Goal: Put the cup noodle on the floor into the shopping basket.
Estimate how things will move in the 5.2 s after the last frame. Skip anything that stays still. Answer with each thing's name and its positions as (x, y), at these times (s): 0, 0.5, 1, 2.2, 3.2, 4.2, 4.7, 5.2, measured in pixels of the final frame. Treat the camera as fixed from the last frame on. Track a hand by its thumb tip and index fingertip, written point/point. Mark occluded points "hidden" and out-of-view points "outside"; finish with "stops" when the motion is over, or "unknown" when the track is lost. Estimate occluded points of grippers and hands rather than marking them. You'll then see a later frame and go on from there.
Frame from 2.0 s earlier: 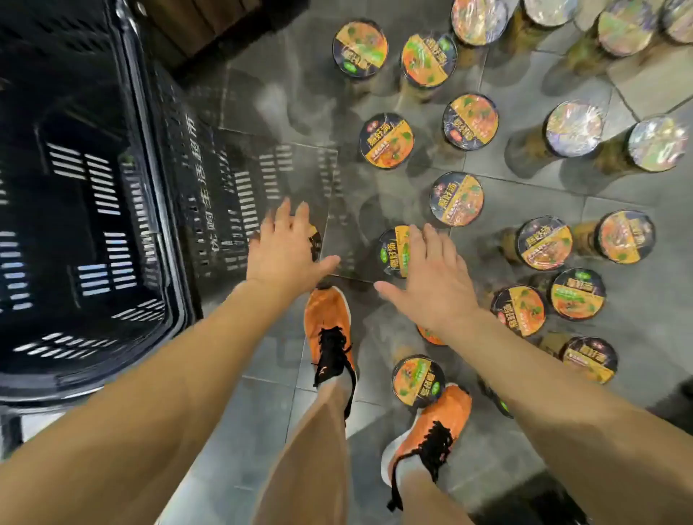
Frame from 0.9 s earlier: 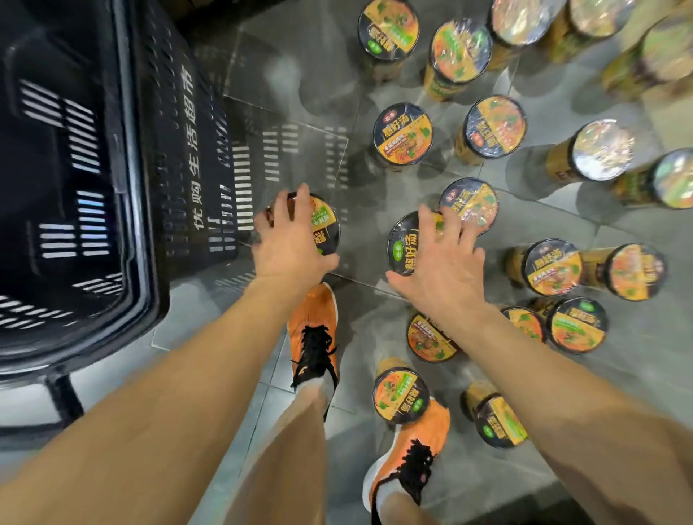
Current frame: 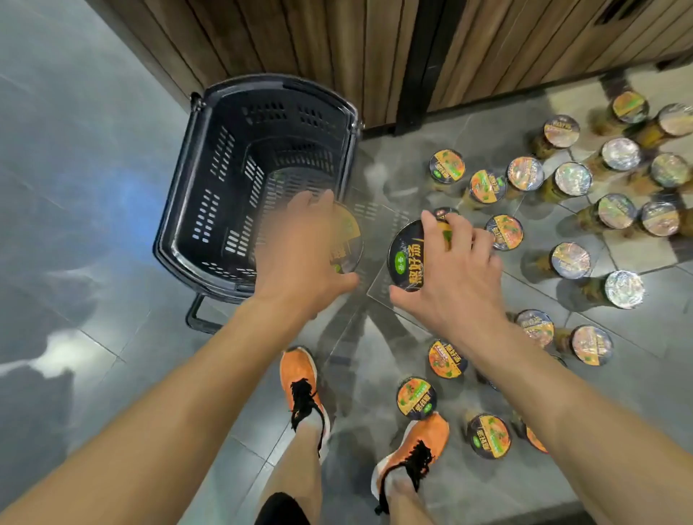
cup noodle with green-marked lid: (330, 238) (223, 179) (244, 150) (286, 169) (282, 173) stops
cup noodle with green-marked lid: (422, 255) (303, 179) (293, 149) (318, 183) stops
left hand: (355, 275)/(325, 190) (246, 214)/(217, 137) (260, 174)/(241, 116) (294, 188)/(285, 150) (279, 167)/(267, 138) (298, 110)/(299, 68) (408, 310)/(421, 261) (487, 427)/(500, 374)
right hand: (388, 290)/(431, 211) (274, 208)/(313, 136) (274, 170)/(298, 116) (307, 198)/(320, 166) (290, 178)/(304, 145) (324, 131)/(384, 96) (441, 338)/(501, 336) (489, 454)/(544, 463)

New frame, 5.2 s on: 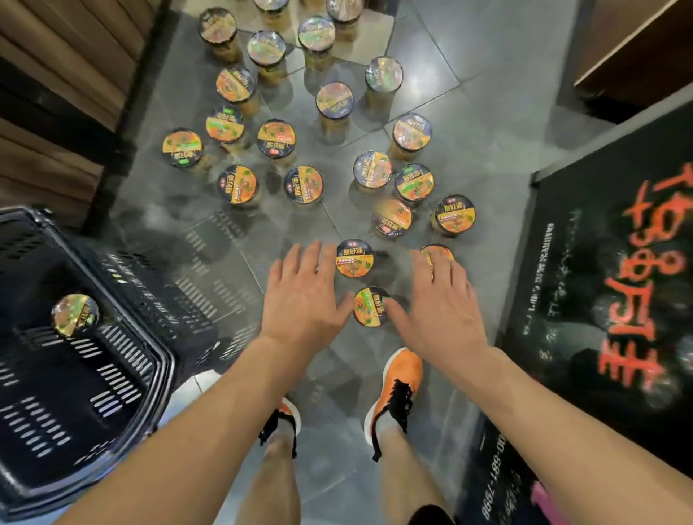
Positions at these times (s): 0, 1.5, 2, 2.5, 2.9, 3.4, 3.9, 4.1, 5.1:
cup noodle with black and orange lid: (354, 259) (360, 256) (355, 233) (252, 269) outside hidden outside outside (95, 348)
cup noodle with green-marked lid: (436, 261) (434, 257) (450, 236) (437, 235) hidden hidden outside outside (117, 315)
left hand: (354, 289)/(326, 244) (378, 270)/(365, 234) (382, 255)/(362, 200) (334, 300)/(241, 171) outside unknown
right hand: (386, 299)/(421, 253) (411, 267)/(441, 236) (417, 257)/(454, 201) (389, 316)/(412, 154) unknown

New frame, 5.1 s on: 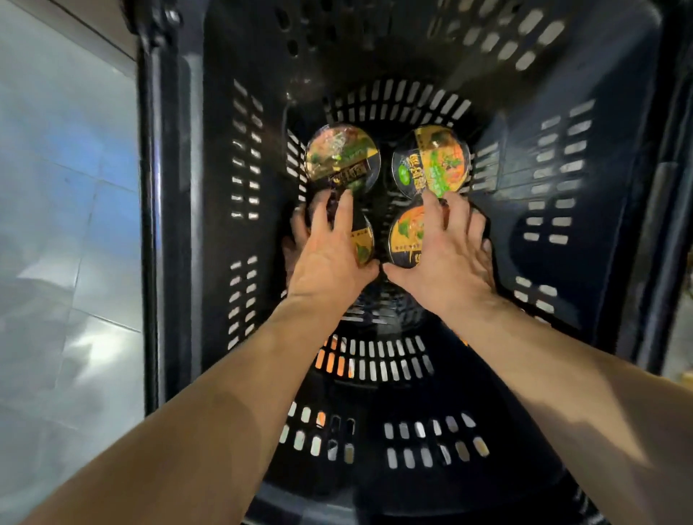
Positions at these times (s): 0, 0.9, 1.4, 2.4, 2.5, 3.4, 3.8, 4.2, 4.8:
left hand: (375, 264)/(342, 189) (376, 262)/(341, 195) (411, 290)/(335, 179) unknown
right hand: (380, 268)/(431, 186) (386, 269)/(424, 195) (442, 288)/(517, 175) unknown

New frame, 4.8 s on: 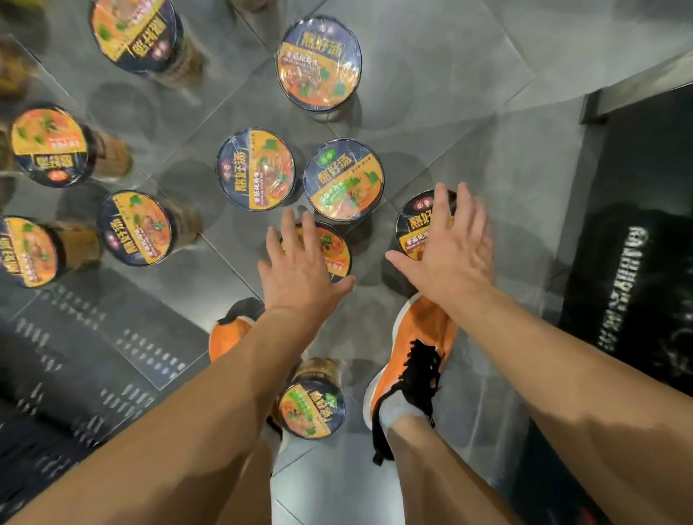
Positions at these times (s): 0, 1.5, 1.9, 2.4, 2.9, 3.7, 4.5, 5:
cup noodle with black and orange lid: (321, 255) hidden hidden hidden hidden hidden outside outside
cup noodle with black and orange lid: (429, 224) hidden hidden hidden hidden hidden outside outside

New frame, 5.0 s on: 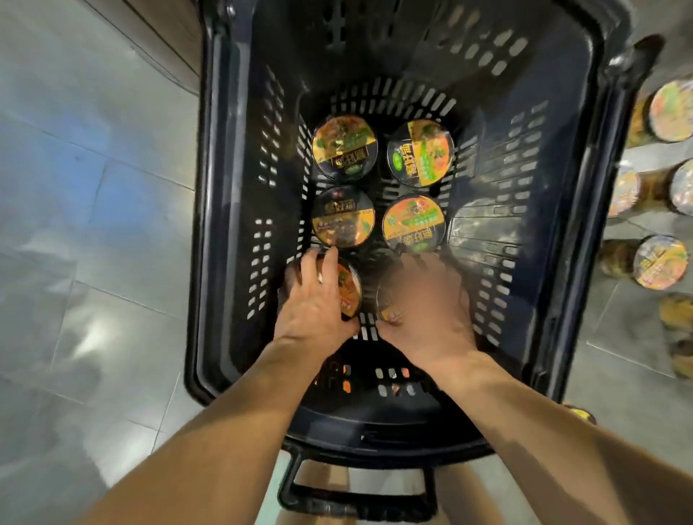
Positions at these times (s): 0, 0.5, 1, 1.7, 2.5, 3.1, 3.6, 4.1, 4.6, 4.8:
left hand: (359, 322)/(329, 244) (350, 315)/(336, 248) (366, 298)/(337, 237) unknown
right hand: (376, 319)/(410, 250) (404, 305)/(395, 255) (386, 307)/(414, 246) unknown

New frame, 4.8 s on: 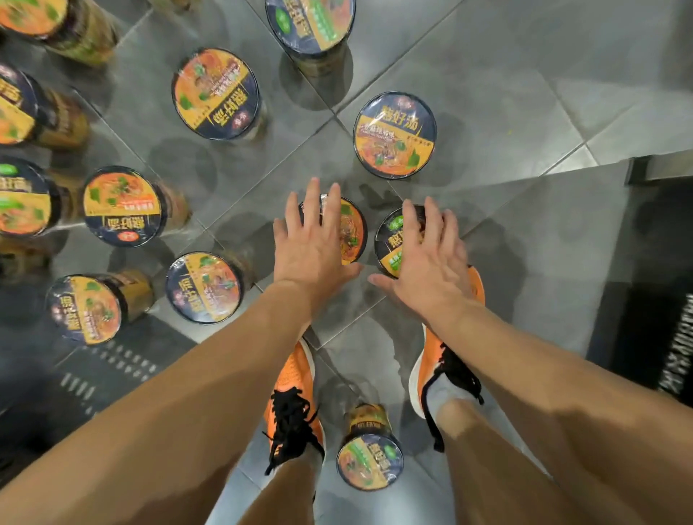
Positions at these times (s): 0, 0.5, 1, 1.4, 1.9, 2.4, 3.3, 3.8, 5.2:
cup noodle with black and orange lid: (332, 231) (326, 223) hidden hidden hidden hidden hidden hidden outside
cup noodle with green-marked lid: (408, 241) (418, 231) hidden hidden hidden hidden hidden hidden outside
left hand: (363, 265)/(330, 183) (361, 262)/(323, 169) unknown
right hand: (367, 272)/(414, 196) (380, 263)/(421, 177) unknown

